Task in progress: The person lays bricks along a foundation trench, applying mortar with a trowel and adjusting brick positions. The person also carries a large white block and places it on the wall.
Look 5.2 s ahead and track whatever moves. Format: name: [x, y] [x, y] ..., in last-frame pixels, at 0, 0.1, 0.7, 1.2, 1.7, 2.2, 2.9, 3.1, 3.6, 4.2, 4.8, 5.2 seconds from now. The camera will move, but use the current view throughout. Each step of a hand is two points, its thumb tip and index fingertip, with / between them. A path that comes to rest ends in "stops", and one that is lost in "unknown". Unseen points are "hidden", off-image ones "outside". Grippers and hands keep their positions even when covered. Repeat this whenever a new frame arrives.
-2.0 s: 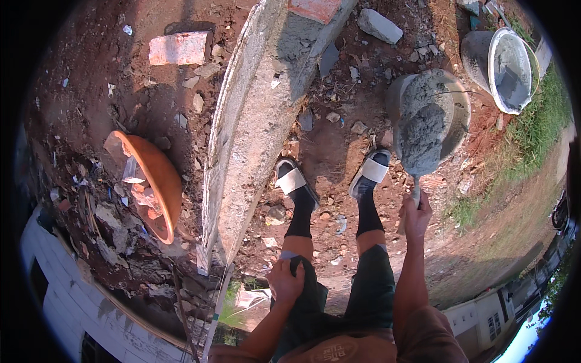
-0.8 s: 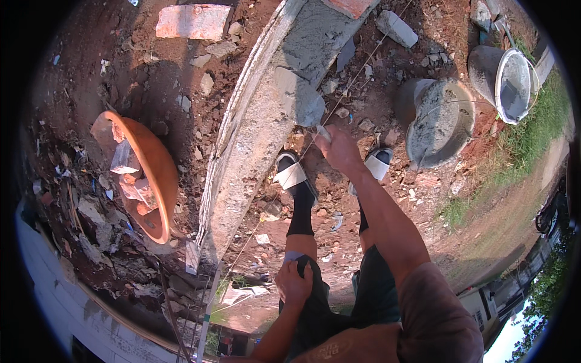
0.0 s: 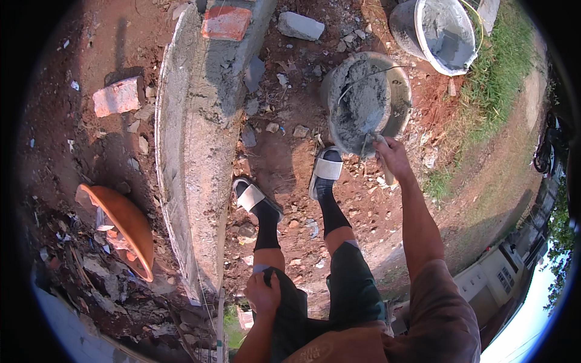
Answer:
steel trowel with wooden handle: [369, 127] [375, 132] [238, 171] [258, 91] [249, 137] [402, 128] [387, 119] stops
pale pink brick piece: hidden hidden hidden [130, 238] [130, 238] [130, 238] [138, 233] [125, 244] [221, 96] [215, 65] stops
left hand: [275, 277]/[264, 275] [274, 274]/[263, 273] [278, 279]/[268, 276] [278, 280]/[269, 277] [280, 280]/[270, 276] [255, 294]/[249, 291] [133, 241]/[146, 235] [121, 250]/[124, 243] [209, 121]/[199, 118] [211, 201]/[211, 197] [131, 253]/[132, 251] [134, 229]/[133, 238]
right hand: [375, 144]/[374, 146] [378, 154]/[375, 155] [232, 180]/[226, 189] [270, 111]/[280, 95] [254, 161]/[268, 157] [407, 164]/[419, 165] [381, 210]/[390, 205] [284, 210]/[288, 202] [233, 94]/[242, 88] [232, 76]/[234, 50] [276, 79]/[291, 50] [355, 150]/[369, 127]

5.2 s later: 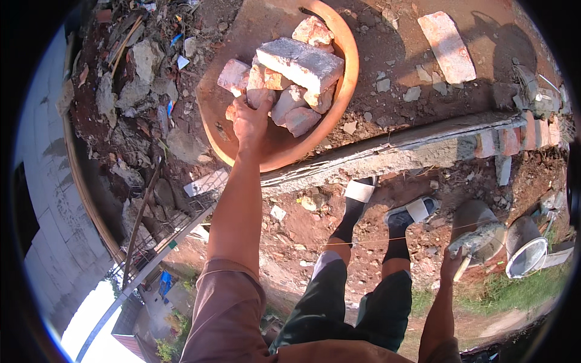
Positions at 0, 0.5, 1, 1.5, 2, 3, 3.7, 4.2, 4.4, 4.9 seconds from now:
angular orange-red brick piece: [301, 121] [301, 121] [312, 157] [429, 165] [438, 162] [432, 150] [430, 145] [427, 161] [445, 144] [457, 131]
left hand: [270, 100]/[246, 100] [247, 87]/[238, 77] [295, 161]/[296, 142] [433, 160]/[427, 152] [447, 158]/[438, 145] [438, 150]/[425, 146] [436, 149]/[419, 148] [437, 166]/[421, 154] [442, 161]/[437, 144] [438, 142]/[444, 123]
right hand: [448, 249]/[461, 246] [434, 245]/[444, 240] [400, 207]/[399, 195] [442, 178]/[441, 169] [459, 172]/[457, 163] [446, 156]/[448, 153] [443, 153]/[445, 148] [433, 182]/[444, 174] [452, 165]/[455, 158] [446, 149]/[469, 153]

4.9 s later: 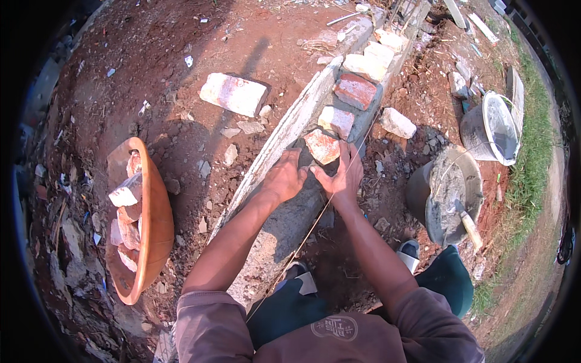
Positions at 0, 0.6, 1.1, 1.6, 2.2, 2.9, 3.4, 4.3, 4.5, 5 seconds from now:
pale pink brick piece: [336, 121] [336, 121] [336, 121] [336, 121] [336, 121] [336, 121] [336, 121] [336, 121] [336, 121] [350, 126]
angular orange-red brick piece: [321, 146] [308, 150] [309, 175] [327, 162] [304, 185] [360, 165] [321, 152] stops
left hand: [303, 170]/[295, 150] [278, 221]/[276, 205] [250, 249]/[245, 228] [261, 241]/[255, 223] [259, 241]/[257, 225] [317, 166]/[318, 157] [234, 223]/[233, 214] [93, 277]/[85, 273] [107, 249]/[104, 245] [127, 241]/[120, 231]
right hand: [317, 167]/[337, 144] [313, 165]/[311, 142] [319, 189]/[313, 168] [345, 142]/[332, 155] [314, 206]/[314, 174] [357, 184]/[371, 159] [320, 171]/[322, 144] [348, 167]/[350, 155] [359, 137]/[364, 128] [356, 137]/[360, 116]

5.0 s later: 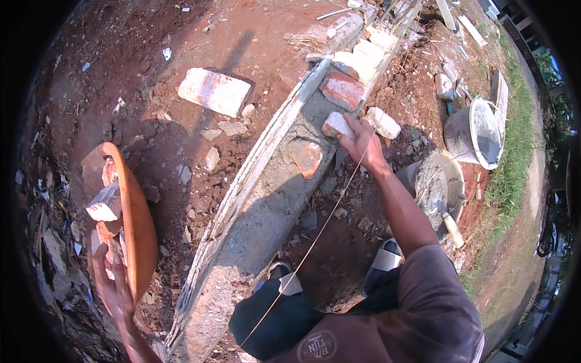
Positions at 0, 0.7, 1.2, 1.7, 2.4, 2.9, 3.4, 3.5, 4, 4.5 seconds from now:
steel trowel with wooden handle: [442, 209] [442, 209] [442, 209] [442, 209] [442, 209] [459, 194] [430, 210] [431, 221] [435, 230] [405, 214]
pale pink brick piece: [338, 126] [341, 112] [336, 126] [318, 111] [321, 117] stops
left hand: [111, 258]/[102, 247] [112, 256]/[104, 245] [112, 257]/[103, 245] [114, 258]/[108, 248] [106, 251]/[102, 243] [116, 248]/[108, 238] [142, 288]/[103, 258] [213, 318]/[172, 289] [383, 360]/[363, 346] [387, 350]/[362, 334]
right hand: [343, 137]/[348, 115] [344, 131]/[350, 106] [342, 136]/[349, 112] [319, 122]/[327, 101] [450, 194]/[456, 187] [471, 228]/[476, 225] [439, 232]/[438, 229] [443, 239]/[444, 233] [440, 257]/[442, 255] [407, 220]/[403, 228]

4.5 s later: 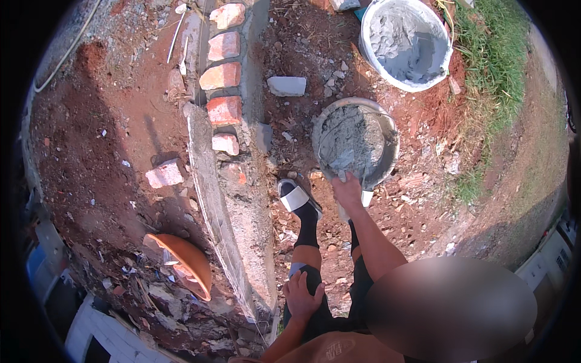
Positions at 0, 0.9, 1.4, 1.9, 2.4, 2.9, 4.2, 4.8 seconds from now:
steel trowel with wooden handle: [343, 162] [344, 189] [234, 41] [227, 78] [388, 174] [363, 169] [249, 48] [252, 32]
left hand: [323, 285]/[305, 274] [320, 275]/[302, 265] [314, 276]/[298, 268] [314, 275]/[298, 267] [315, 278]/[299, 269] [324, 279]/[307, 271] [306, 254]/[286, 246] [311, 251]/[293, 245]
right hand: [335, 177]/[340, 178] [353, 226]/[356, 226] [271, 62]/[279, 48] [240, 95]/[251, 102] [390, 212]/[398, 213] [361, 189]/[366, 186] [248, 66]/[250, 76] [271, 42]/[284, 36]

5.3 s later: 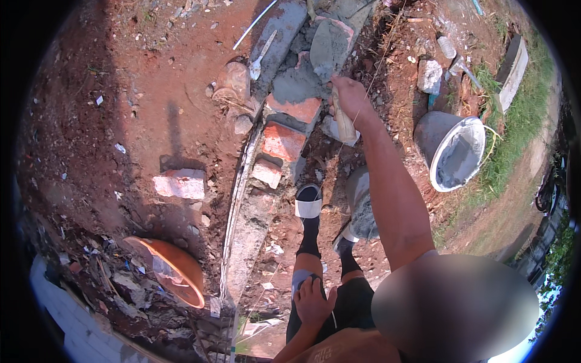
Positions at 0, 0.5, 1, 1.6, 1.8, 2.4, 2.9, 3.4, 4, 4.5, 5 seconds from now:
steel trowel with wooden handle: [328, 54] [347, 125] [404, 208] [381, 227] [375, 236] [302, 161] [308, 128] [321, 129] [393, 214] [366, 223] [307, 216]
left hand: [334, 289]/[316, 281] [331, 292]/[314, 283] [336, 299]/[321, 292] [334, 311]/[323, 304] [322, 305]/[309, 299] [314, 305]/[302, 299] [314, 304]/[304, 299] [314, 303]/[304, 298] [317, 303]/[306, 298] stops
right hand: [335, 77]/[332, 88] [361, 161]/[368, 165] [405, 241]/[409, 239] [381, 246]/[382, 244] [375, 252]/[375, 250] [312, 194]/[322, 190] [318, 153]/[325, 157] [333, 162]/[344, 153] [404, 231]/[404, 231] [369, 244]/[368, 245] [318, 241]/[313, 246]

